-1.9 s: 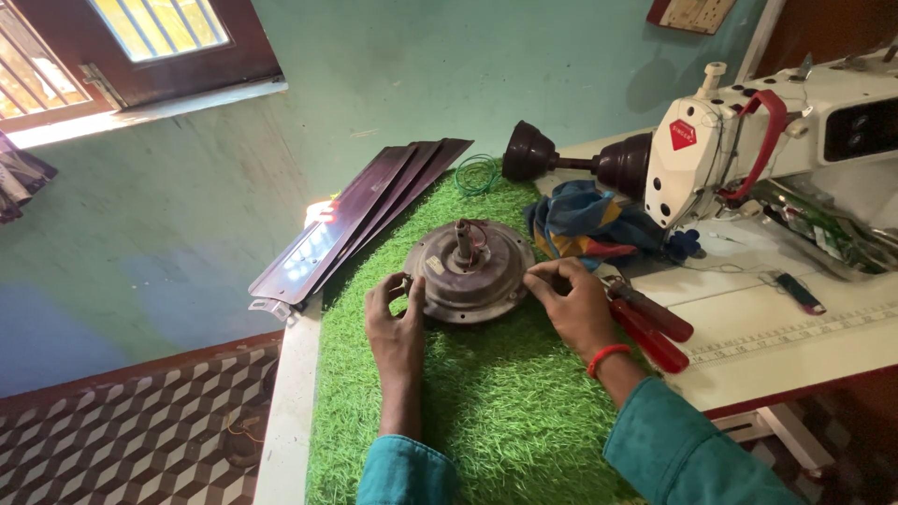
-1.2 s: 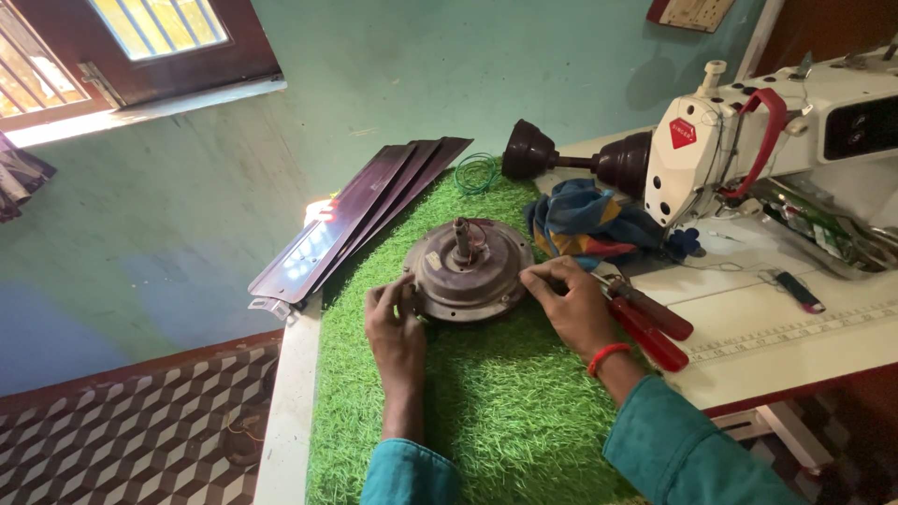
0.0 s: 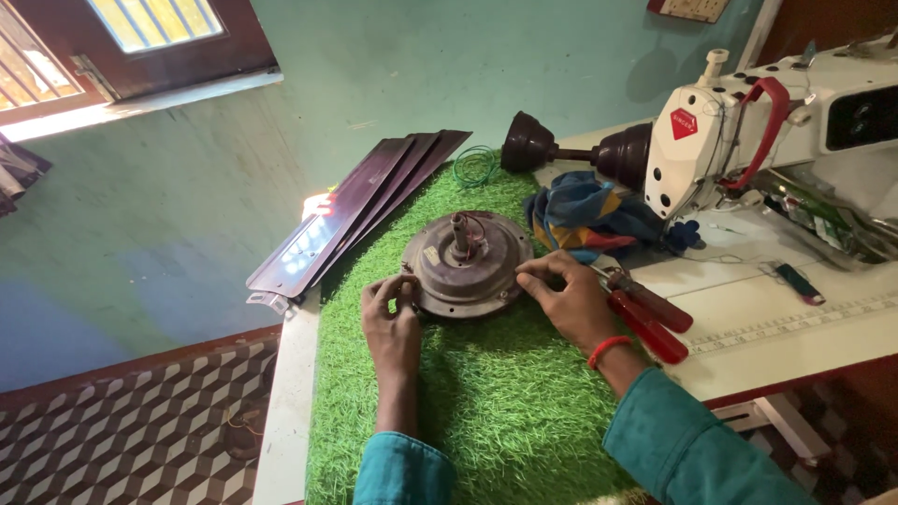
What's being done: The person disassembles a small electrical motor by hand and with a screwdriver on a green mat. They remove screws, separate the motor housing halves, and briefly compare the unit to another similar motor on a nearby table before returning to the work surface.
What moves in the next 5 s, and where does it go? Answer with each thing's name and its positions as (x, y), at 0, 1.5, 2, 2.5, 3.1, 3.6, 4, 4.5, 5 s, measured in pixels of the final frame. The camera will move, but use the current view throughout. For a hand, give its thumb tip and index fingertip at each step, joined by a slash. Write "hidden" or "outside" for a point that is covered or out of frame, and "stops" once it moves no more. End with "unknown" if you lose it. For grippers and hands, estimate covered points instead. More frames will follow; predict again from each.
long bright red screwdriver: (637, 321) hidden (624, 297) (625, 319) (566, 214) (535, 216) (536, 213) (608, 189) (534, 287)
left hand: (408, 289)/(414, 283) (448, 298)/(403, 271) (476, 319)/(456, 286) (475, 321)/(447, 281) (459, 345)/(483, 294) (461, 345)/(481, 294) (475, 321)/(449, 283) (454, 306)/(399, 277) (428, 309)/(401, 280)
right hand: (518, 280)/(522, 273) (609, 299)/(607, 284) (622, 308)/(619, 296) (633, 333)/(598, 301) (552, 177)/(566, 125) (518, 174)/(527, 115) (528, 166)/(526, 113) (580, 178)/(593, 130) (510, 304)/(519, 282)

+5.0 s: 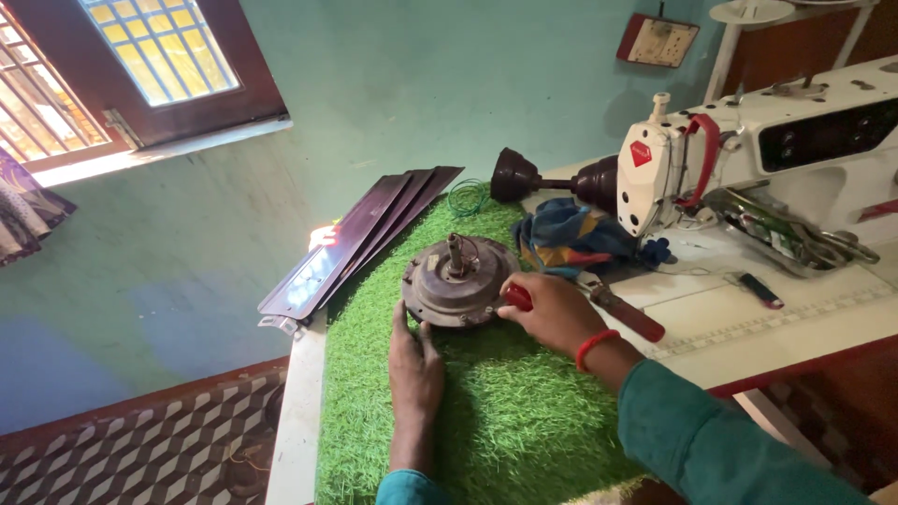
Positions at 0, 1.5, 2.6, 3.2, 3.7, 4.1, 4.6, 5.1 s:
long bright red screwdriver: (519, 297) (467, 314) (472, 318) (492, 204) (458, 249) (460, 251) (469, 310) (473, 317)
left hand: (425, 323)/(399, 298) (437, 327)/(401, 298) (436, 328)/(412, 300) (433, 331)/(405, 304) (453, 340)/(408, 308) stops
right hand: (499, 315)/(507, 296) (464, 322)/(467, 319) (470, 323)/(461, 313) (441, 192)/(458, 199) (414, 173)/(432, 196) (424, 268)/(437, 262) (457, 328)/(462, 317) (481, 321)/(463, 319)

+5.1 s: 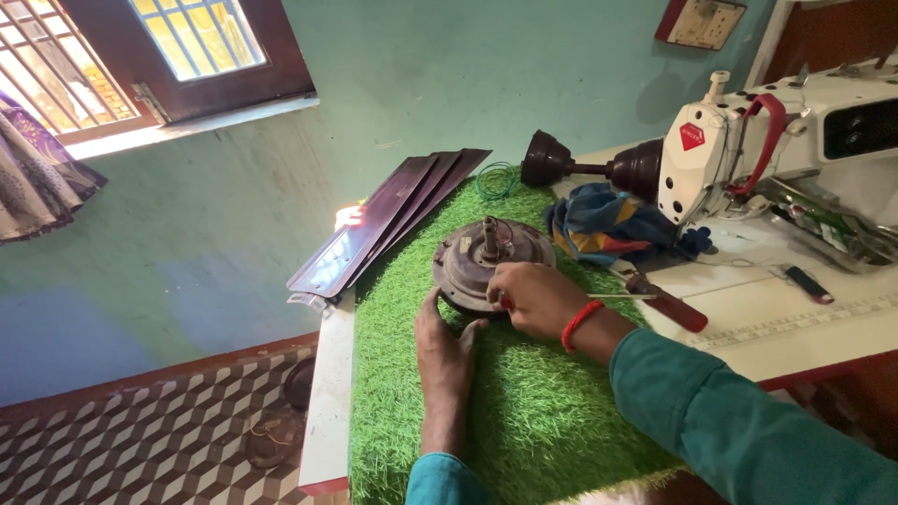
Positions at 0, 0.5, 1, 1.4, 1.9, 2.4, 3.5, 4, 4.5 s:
long bright red screwdriver: (507, 300) (512, 302) (514, 301) (512, 296) (588, 309) (585, 310) (616, 292) (589, 302) (589, 302)
dark red and brown handled screwdriver: (664, 303) (664, 303) (664, 303) (664, 303) (664, 303) (664, 303) hidden hidden (610, 285)
right hand: (515, 304)/(496, 302) (516, 305)/(495, 299) (520, 305)/(493, 296) (507, 304)/(509, 299) (493, 308)/(506, 297) (505, 317)/(503, 303) (549, 223)/(583, 254) (611, 277)/(608, 259) (600, 223)/(585, 221)

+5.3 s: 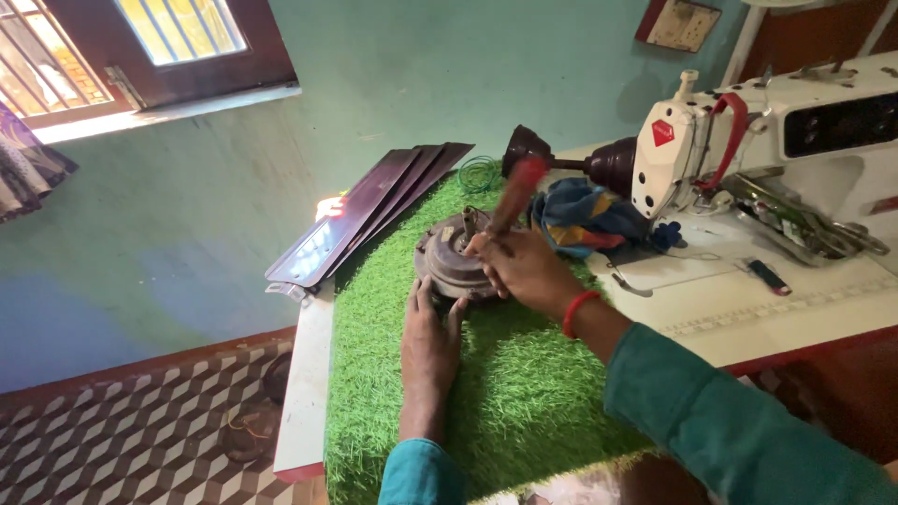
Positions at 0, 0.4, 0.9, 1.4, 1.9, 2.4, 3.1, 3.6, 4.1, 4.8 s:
dark red and brown handled screwdriver: (507, 209) (485, 233) (477, 234) (473, 231) (465, 243) (477, 243) (456, 264) (467, 257) stops
right hand: (475, 246)/(475, 263) (470, 271)/(471, 251) (468, 272)/(474, 238) (467, 275)/(468, 242) (464, 282)/(457, 253) (447, 216)/(470, 162) (422, 223)/(427, 212) (460, 196)/(444, 191) (434, 229)/(428, 212) (447, 250)/(432, 222)

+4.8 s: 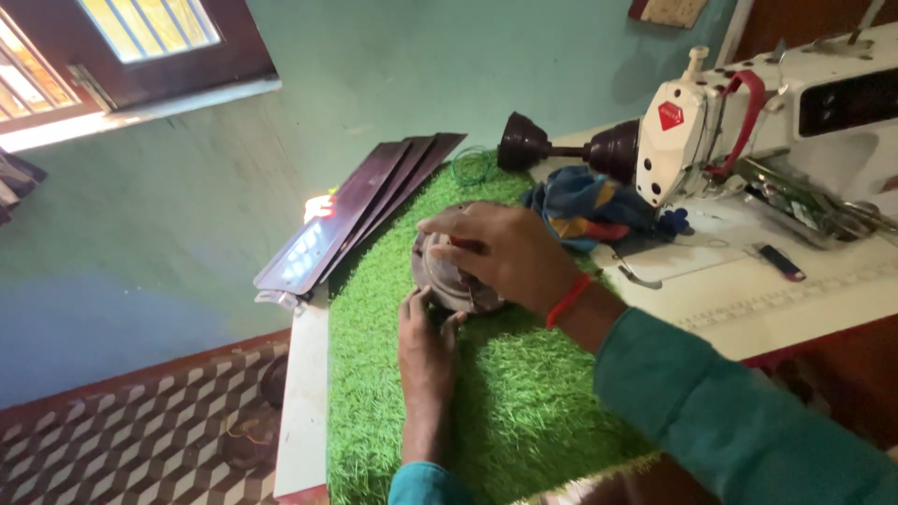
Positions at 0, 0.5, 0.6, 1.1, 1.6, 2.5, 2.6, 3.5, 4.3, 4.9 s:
round ceiling fan motor: (452, 272) (449, 278) (446, 273) (458, 278) (460, 267) (467, 262) (462, 260) (480, 248) (478, 252) (471, 252)
dark red and brown handled screwdriver: (464, 261) (442, 240) (443, 237) (443, 261) (467, 242) (494, 249) (488, 243) (542, 297) (538, 306) (536, 309)
left hand: (461, 313)/(428, 285) (457, 312)/(425, 285) (458, 310)/(425, 284) (438, 309)/(429, 286) (438, 273)/(443, 306) (465, 276)/(461, 285) (464, 276)/(461, 284) (460, 293)/(459, 291) (456, 290)/(415, 268) (446, 293)/(404, 274)
right hand: (442, 250)/(425, 220) (426, 246)/(416, 214) (436, 242)/(413, 211) (418, 249)/(403, 218) (453, 232)/(434, 197) (484, 243)/(467, 206) (473, 246)/(466, 209) (544, 268)/(559, 257) (544, 285)/(554, 274) (541, 287)/(561, 264)

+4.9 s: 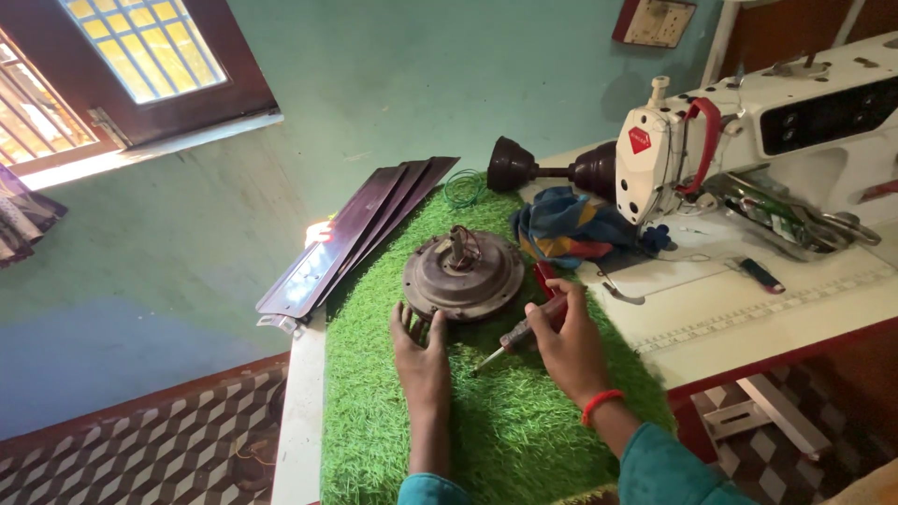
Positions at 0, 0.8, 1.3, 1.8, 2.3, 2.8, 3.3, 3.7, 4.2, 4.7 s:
long bright red screwdriver: (547, 278) (547, 278) (547, 278) (547, 278) (547, 278) (547, 278) (547, 278) (547, 278) (546, 246) (509, 195)
dark red and brown handled screwdriver: (526, 330) (528, 330) (522, 325) (524, 329) (524, 324) (518, 242) (528, 252) (529, 290) (529, 299) (529, 299)
left hand: (439, 315)/(400, 298) (433, 303)/(392, 306) (409, 300)/(386, 302) (427, 304)/(385, 299) (441, 304)/(395, 293) (449, 302)/(401, 285) (440, 307)/(402, 294) (452, 309)/(405, 296) stops
right hand: (529, 308)/(549, 285) (534, 306)/(546, 290) (528, 302)/(542, 286) (530, 304)/(542, 288) (525, 314)/(540, 283) (520, 227)/(541, 180) (511, 237)/(528, 188) (541, 298)/(548, 270) (556, 256)/(564, 230) (501, 211)/(506, 181)

